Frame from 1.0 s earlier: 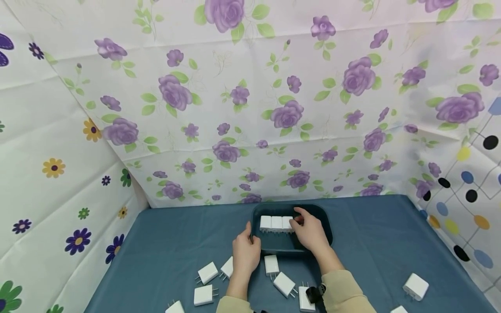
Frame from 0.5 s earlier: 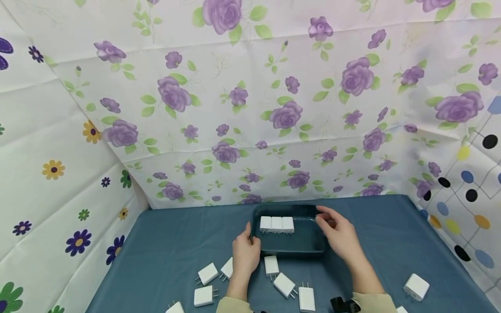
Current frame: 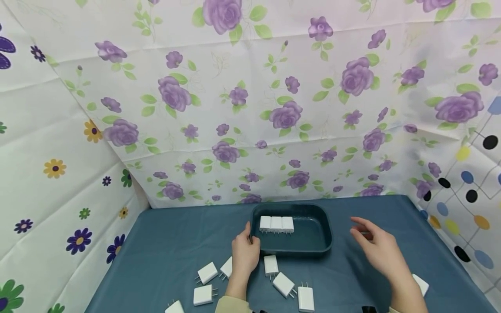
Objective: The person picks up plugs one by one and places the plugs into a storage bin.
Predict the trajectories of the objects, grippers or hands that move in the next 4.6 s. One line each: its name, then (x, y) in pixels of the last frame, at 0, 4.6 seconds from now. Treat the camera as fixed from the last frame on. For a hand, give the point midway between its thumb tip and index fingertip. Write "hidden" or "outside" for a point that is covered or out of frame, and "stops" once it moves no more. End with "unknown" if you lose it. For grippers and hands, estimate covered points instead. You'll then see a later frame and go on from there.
white charger plug: (420, 284) (395, 260)
right hand: (344, 220) (384, 253)

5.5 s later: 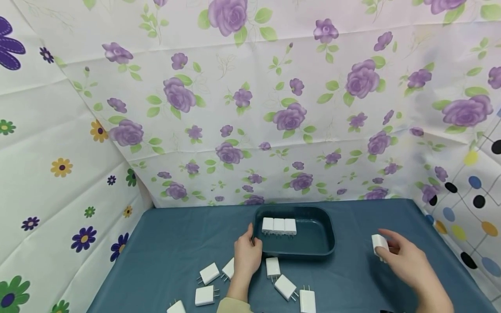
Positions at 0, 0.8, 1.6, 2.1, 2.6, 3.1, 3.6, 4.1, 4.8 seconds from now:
white charger plug: (380, 244) (320, 239) (305, 234) (303, 227) stops
right hand: (369, 233) (311, 232) (297, 227) (297, 224) (298, 224) (297, 221) (297, 221) (296, 219) (308, 213)

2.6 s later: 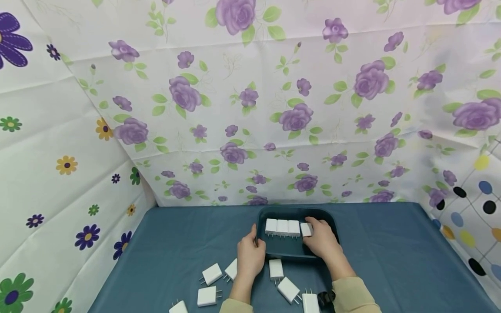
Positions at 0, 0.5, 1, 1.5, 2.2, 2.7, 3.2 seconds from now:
right hand: (302, 226) (301, 223) (300, 223) (299, 221) (312, 215) (348, 223) (357, 237)

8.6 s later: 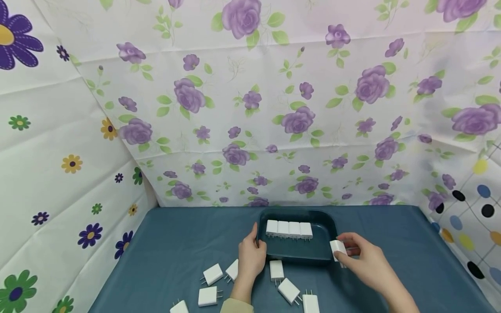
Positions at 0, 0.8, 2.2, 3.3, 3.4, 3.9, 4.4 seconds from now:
white charger plug: (338, 250) (325, 239) (313, 228) stops
right hand: (330, 242) (318, 233) (310, 226) stops

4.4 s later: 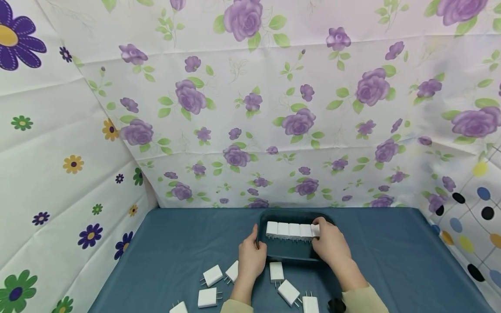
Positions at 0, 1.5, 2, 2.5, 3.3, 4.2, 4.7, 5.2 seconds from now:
white charger plug: (311, 305) (311, 305) (310, 304) (313, 305) (313, 299) (312, 292) stops
right hand: (311, 228) (302, 294) (296, 305) (300, 305) (304, 295) (301, 289) (305, 293) (303, 287)

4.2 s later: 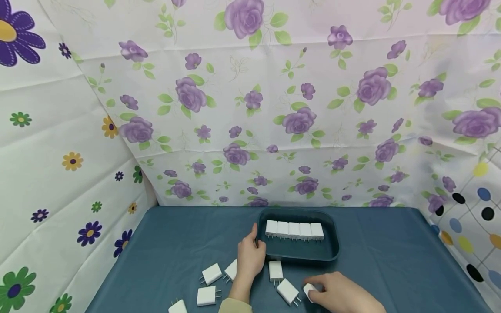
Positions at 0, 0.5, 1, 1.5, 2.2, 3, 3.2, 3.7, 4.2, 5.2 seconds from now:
white charger plug: (311, 291) (314, 295) (313, 292) (297, 256) (282, 233) (275, 244) (274, 246) (272, 245) stops
right hand: (300, 288) (304, 292) (302, 286) (293, 251) (279, 227) (274, 237) (273, 239) (271, 240) stops

